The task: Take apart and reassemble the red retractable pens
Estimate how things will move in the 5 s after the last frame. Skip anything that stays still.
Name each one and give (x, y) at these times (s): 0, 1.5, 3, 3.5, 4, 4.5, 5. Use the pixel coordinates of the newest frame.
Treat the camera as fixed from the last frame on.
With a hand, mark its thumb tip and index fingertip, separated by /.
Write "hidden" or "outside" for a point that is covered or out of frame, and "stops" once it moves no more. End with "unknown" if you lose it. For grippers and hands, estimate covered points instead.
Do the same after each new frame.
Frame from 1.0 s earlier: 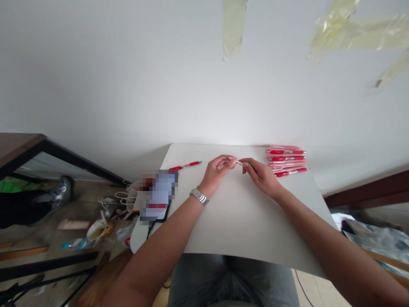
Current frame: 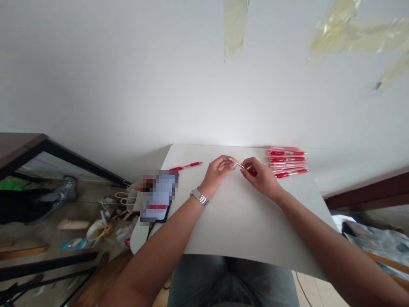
small metal pen spring: hidden (226, 155) (220, 154) (214, 160) (213, 162) stops
left hand: (237, 165)/(235, 162) (232, 160)/(230, 159) (222, 156)/(217, 146) (221, 162)/(217, 147) (215, 167)/(216, 155) stops

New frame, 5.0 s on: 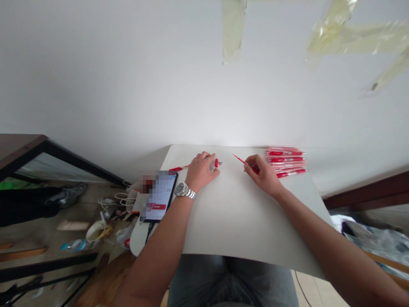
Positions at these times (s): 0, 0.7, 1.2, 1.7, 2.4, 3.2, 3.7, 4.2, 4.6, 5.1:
red ink refill: (242, 160) (239, 162) (238, 165) (237, 164) (226, 161) (224, 161) (215, 156) (211, 158) (211, 160) (212, 165)
left hand: (216, 169)/(217, 157) (232, 162)/(232, 159) (237, 166)/(236, 162) (235, 164)/(235, 163) (220, 154)/(221, 153) (226, 160)/(224, 151) (215, 156)/(216, 151) (211, 159)/(213, 156) (210, 161)/(212, 159) (211, 162)/(214, 161)

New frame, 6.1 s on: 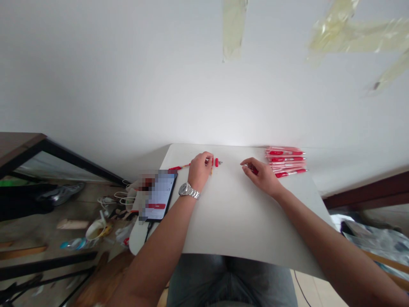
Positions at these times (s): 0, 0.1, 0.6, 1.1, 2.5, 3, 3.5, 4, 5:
red pen barrel: (250, 168) (250, 168) (251, 168) (248, 169) (243, 163) stops
left hand: (211, 159)/(214, 159) (211, 157)/(214, 157) (217, 158)/(220, 154) (231, 167)/(232, 163) (229, 164)/(230, 162) (229, 164)/(230, 162) (227, 164)/(229, 161) (215, 155)/(218, 157) (215, 156)/(218, 158)

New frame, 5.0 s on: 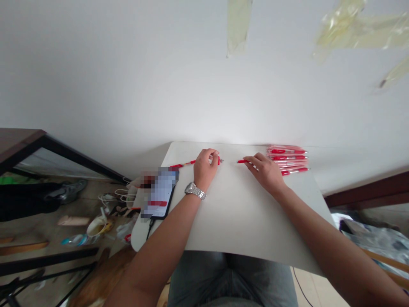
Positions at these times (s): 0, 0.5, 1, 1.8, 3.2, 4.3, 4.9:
left hand: (216, 154)/(219, 155) (216, 154)/(219, 155) (216, 154)/(219, 156) (216, 154)/(219, 156) (223, 156)/(225, 155) (230, 162)/(232, 159) (221, 155)/(224, 152)

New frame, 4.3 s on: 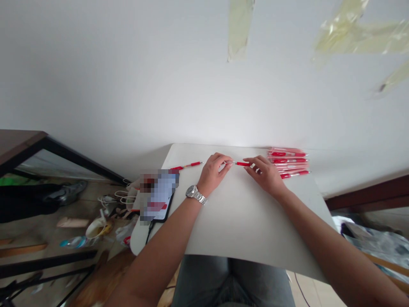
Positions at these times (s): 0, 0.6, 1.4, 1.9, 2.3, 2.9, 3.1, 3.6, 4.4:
left hand: (231, 164)/(233, 162) (222, 158)/(225, 155) (216, 155)/(218, 156) stops

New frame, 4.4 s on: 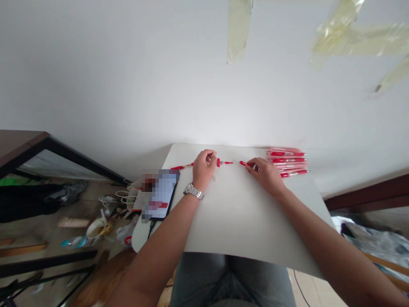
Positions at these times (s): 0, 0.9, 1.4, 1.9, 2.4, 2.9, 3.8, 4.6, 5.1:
red ink refill: hidden hidden hidden hidden hidden (214, 162) (216, 163) (221, 155) (227, 159)
left hand: (215, 155)/(217, 156) (214, 155)/(214, 159) (214, 155)/(214, 158) (215, 154)/(214, 157) (218, 163)/(219, 166) (216, 181)/(215, 175) (218, 180)/(223, 180) (227, 158)/(227, 155) (226, 160)/(228, 159)
right hand: (246, 166)/(247, 166) (249, 163)/(255, 169) (245, 169)/(252, 174) (246, 168)/(252, 173) (248, 164)/(248, 164) stops

